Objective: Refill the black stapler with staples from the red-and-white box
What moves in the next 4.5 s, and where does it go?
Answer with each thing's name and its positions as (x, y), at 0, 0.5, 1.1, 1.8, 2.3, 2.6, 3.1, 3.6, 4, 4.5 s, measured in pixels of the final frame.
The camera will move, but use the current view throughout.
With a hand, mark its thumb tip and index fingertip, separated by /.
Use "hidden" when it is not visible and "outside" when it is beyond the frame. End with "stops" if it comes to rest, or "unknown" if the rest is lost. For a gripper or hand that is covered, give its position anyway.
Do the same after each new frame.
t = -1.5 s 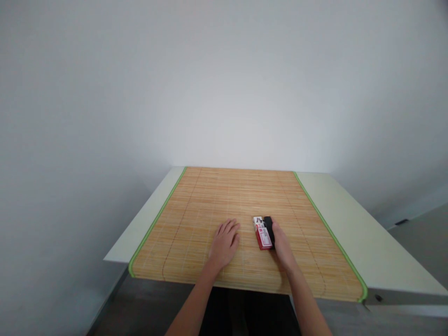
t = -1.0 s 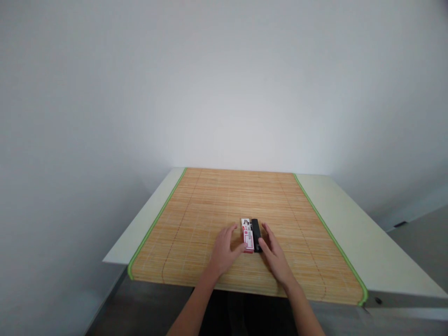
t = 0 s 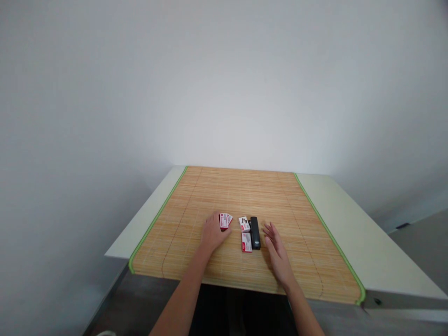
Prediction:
black stapler: (255, 232) (255, 232) (255, 232) (253, 229) (247, 228) (247, 228) (240, 225) (256, 228) stops
red-and-white staple box: (246, 242) (246, 242) (246, 242) (244, 247) (247, 256) stops
small red box with white label: (223, 221) (215, 237) (210, 232) stops
small white box with black picture: (244, 224) (244, 224) (243, 212) (237, 209) stops
left hand: (227, 227)/(223, 216) (222, 242)/(215, 226) (242, 219)/(242, 207) (248, 257)/(251, 237) (240, 249)/(245, 239) (241, 246)/(242, 232) (245, 249)/(244, 233) (245, 249)/(242, 231) (246, 250)/(243, 231) (241, 248)/(243, 232)
right hand: (268, 239)/(272, 224) (267, 240)/(276, 224) (263, 241)/(269, 224) (254, 237)/(257, 230) (253, 232)/(249, 224) (250, 232)/(248, 225) (235, 229)/(236, 222) (279, 226)/(278, 219) (282, 229)/(281, 218) (244, 241)/(242, 229)

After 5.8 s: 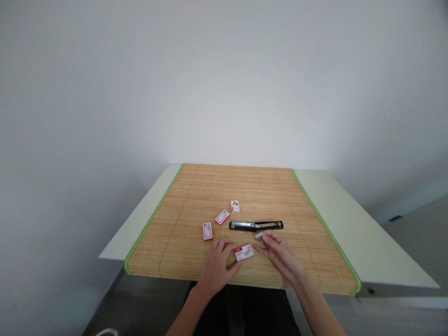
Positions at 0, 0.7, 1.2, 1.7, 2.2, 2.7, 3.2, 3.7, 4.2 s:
red-and-white staple box: (244, 252) (248, 247) (248, 250) (250, 250) (244, 250) (237, 251) (237, 251) (252, 249) (246, 250)
silver strip of staples: (259, 235) (254, 242) (248, 257) (249, 255) hidden hidden hidden hidden hidden
right hand: (266, 239)/(265, 238) (259, 244)/(258, 244) (252, 260)/(251, 257) (253, 255)/(252, 255) (245, 252)/(242, 251) (241, 251)/(239, 252) (241, 248)/(240, 250) (265, 256)/(261, 248) (255, 257)/(252, 253)

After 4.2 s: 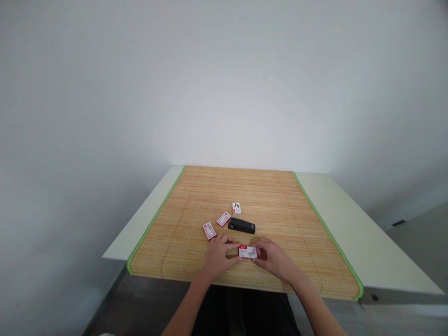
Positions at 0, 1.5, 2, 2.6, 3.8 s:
black stapler: (242, 226) (259, 229) (260, 229) (260, 230) (219, 226)
red-and-white staple box: (248, 252) (229, 239) (206, 222) (204, 222) (198, 223)
small red box with white label: (209, 231) (209, 221) (201, 222) (192, 223) hidden
small red box with white label: (223, 218) (224, 216) (201, 210) (199, 212) (196, 209)
small white box with black picture: (237, 208) (237, 208) (237, 208) (230, 207) (204, 210)
left hand: (243, 260)/(243, 245) (237, 237)/(233, 217) (210, 223)/(208, 210) (232, 216)/(237, 209) (203, 224)/(203, 210)
right hand: (256, 260)/(254, 255) (262, 239)/(263, 227) (262, 239)/(263, 227) (262, 238)/(263, 227) (215, 238)/(223, 216)

